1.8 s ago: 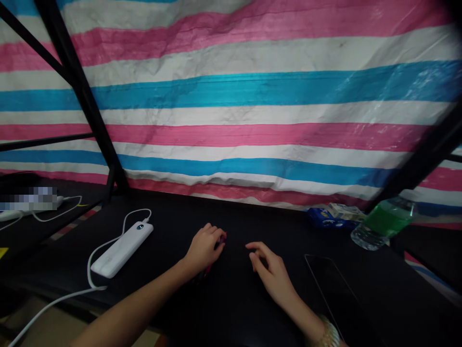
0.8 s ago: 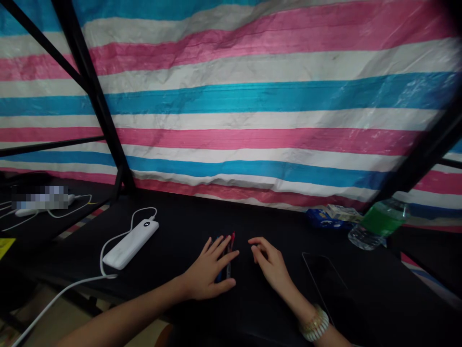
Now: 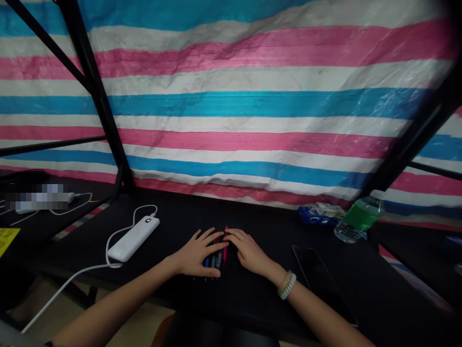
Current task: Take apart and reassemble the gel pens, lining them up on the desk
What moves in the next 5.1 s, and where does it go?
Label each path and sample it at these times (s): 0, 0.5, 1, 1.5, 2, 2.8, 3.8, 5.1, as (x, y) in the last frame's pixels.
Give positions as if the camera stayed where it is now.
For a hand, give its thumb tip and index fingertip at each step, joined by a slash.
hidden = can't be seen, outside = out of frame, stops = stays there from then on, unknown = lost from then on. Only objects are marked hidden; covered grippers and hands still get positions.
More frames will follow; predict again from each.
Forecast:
gray-grip gel pen: hidden hidden hidden (216, 271) (225, 268) stops
light blue gel pen: hidden hidden hidden (222, 268) (230, 265) (230, 262) (230, 265) (231, 266)
gray-grip gel pen: hidden hidden hidden (227, 267) (236, 264) stops
blue-grip gel pen with pink top: hidden hidden hidden (232, 260) (240, 263) (240, 262) (241, 265) (241, 266)
gray-grip gel pen: hidden hidden hidden (240, 259) (245, 266) (245, 263) (246, 266) (246, 267)
pink gel pen: (225, 251) (240, 254) (252, 263) (249, 263) (249, 268) stops
left hand: (219, 278)/(229, 244) (224, 286)/(234, 248) (247, 287)/(249, 244) (209, 301)/(225, 243) (228, 293)/(235, 239) (224, 239)/(230, 226) (229, 242)/(237, 232) (227, 265)/(227, 265)
right hand: (243, 251)/(224, 241) (240, 246)/(234, 250) (256, 254)/(246, 257) (241, 255)/(241, 232) (240, 241)/(239, 226) (241, 228)/(235, 227) (245, 224)/(239, 225) (257, 222)/(257, 228)

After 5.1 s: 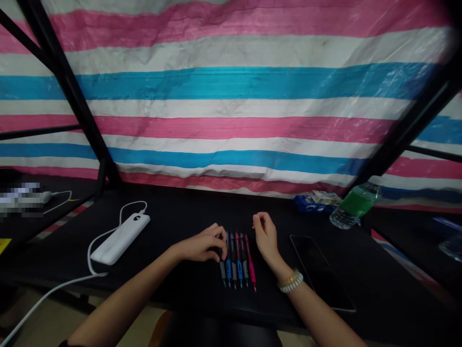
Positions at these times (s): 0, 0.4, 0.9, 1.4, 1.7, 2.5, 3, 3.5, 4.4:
gray-grip gel pen: (222, 262) (234, 237) (234, 233) (232, 232) (230, 230) (230, 230) (229, 227) (230, 226) (232, 224)
left hand: (225, 261)/(224, 261) (231, 232)/(233, 234) (232, 229)/(233, 227) (230, 233)/(224, 232) (228, 231)/(222, 232) (228, 231)/(221, 233) (226, 230)/(223, 229) (223, 228)/(224, 226) (221, 223)/(226, 218)
right hand: (255, 214)/(255, 220) (254, 213)/(255, 226) (238, 234)/(240, 245) (241, 232)/(239, 239) (239, 232)/(234, 229) (241, 229)/(239, 238) (242, 227)/(243, 233) (243, 225)/(243, 233) (250, 227)/(249, 226)

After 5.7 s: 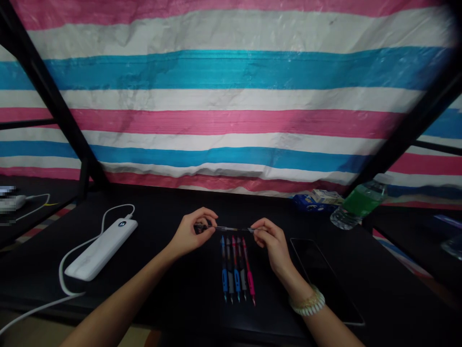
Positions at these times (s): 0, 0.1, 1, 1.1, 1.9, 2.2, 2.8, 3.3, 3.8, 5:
gray-grip gel pen: (227, 228) (227, 229) (224, 227) (225, 228) (223, 229) (223, 229) (225, 237) (216, 232) (208, 243) (179, 253)
left hand: (215, 229)/(218, 219) (217, 230)/(219, 221) (221, 230)/(217, 222) (221, 230)/(217, 223) (221, 230)/(215, 220) (220, 228)/(215, 227) (216, 231)/(218, 240) (210, 217)/(200, 199) (214, 220)/(210, 208) (194, 228)/(190, 221)
right hand: (255, 230)/(253, 230) (250, 231)/(250, 230) (244, 229)/(245, 229) (244, 229)/(244, 234) (244, 230)/(243, 237) (244, 232)/(245, 244) (243, 231)/(254, 252) (240, 232)/(231, 249) (245, 227)/(237, 235) (239, 239)/(235, 240)

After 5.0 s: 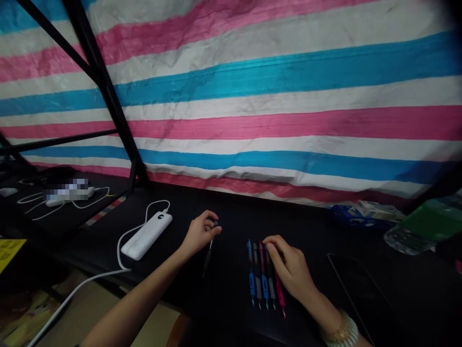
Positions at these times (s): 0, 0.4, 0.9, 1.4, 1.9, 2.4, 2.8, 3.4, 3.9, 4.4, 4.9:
gray-grip gel pen: (210, 249) (206, 251) (212, 237) (212, 237) (212, 237) hidden hidden hidden hidden hidden hidden
light blue gel pen: (251, 274) (251, 274) (250, 276) (258, 244) (257, 249) (254, 242) (253, 242) (256, 238) (257, 238) (260, 236) (259, 232)
left hand: (221, 228)/(218, 221) (216, 233)/(216, 224) (244, 259)/(253, 258) (251, 242)/(258, 244) (252, 249)/(246, 250) (249, 243)/(243, 245) (247, 243)/(242, 245) (242, 239)/(251, 236) (244, 236)/(250, 237) (240, 230)/(245, 236) (237, 227)/(242, 231)
right hand: (268, 244)/(262, 245) (267, 244)/(263, 245) (277, 238)/(271, 238) (265, 245)/(258, 249) (267, 251)/(264, 260) (270, 239)/(270, 254) (265, 243)/(263, 247) (271, 234)/(269, 245) (269, 241)/(271, 241) (281, 241)/(281, 239) (289, 241)/(289, 239)

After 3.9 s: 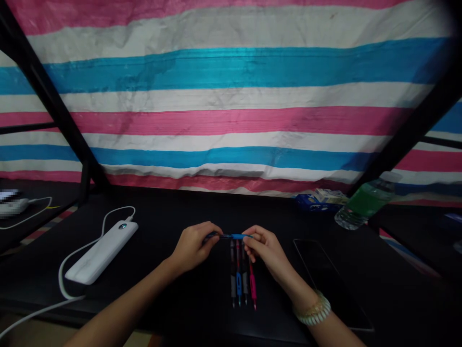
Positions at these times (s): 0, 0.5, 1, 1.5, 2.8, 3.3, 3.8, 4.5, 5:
left hand: (217, 235)/(223, 236) (212, 230)/(218, 235) (209, 227)/(215, 230) (209, 228)/(215, 231) (216, 234)/(222, 236) stops
right hand: (242, 237)/(244, 237) (252, 236)/(253, 233) (260, 234)/(260, 232) (261, 234)/(262, 232) (245, 238)/(247, 234) (244, 231)/(243, 246) (244, 234)/(244, 243) (241, 240)/(236, 231) (243, 239)/(240, 240)

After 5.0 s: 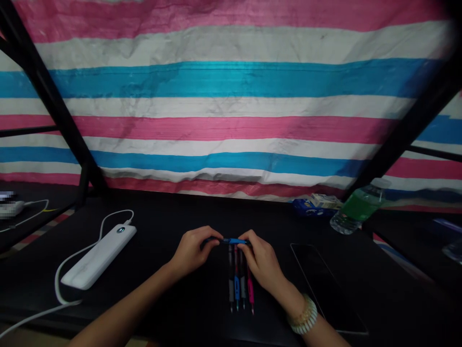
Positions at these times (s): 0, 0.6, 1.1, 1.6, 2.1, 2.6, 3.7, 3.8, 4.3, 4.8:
light blue gel pen: (227, 241) (229, 243) (218, 235) (212, 242) (213, 252) (211, 248) (181, 259) (187, 241) stops
gray-grip gel pen: (231, 279) (231, 279) (231, 279) (231, 279) (231, 279) (231, 279) (231, 279) (231, 279) (227, 275) (229, 248)
left hand: (217, 240)/(223, 240) (220, 243)/(225, 241) (217, 235)/(214, 217) (215, 231)/(212, 209) (218, 237)/(214, 217) (216, 234)/(212, 215) (191, 240)/(197, 224) (200, 243)/(208, 226) (222, 263)/(228, 268) (222, 250)/(223, 248)
right hand: (241, 243)/(238, 244) (241, 242)/(242, 251) (238, 245)/(234, 249) (236, 254)/(229, 252) (239, 248)/(232, 250) (239, 247)/(233, 249) (240, 245)/(234, 249) (241, 244)/(235, 247) (244, 239)/(238, 243) (236, 251)/(235, 257)

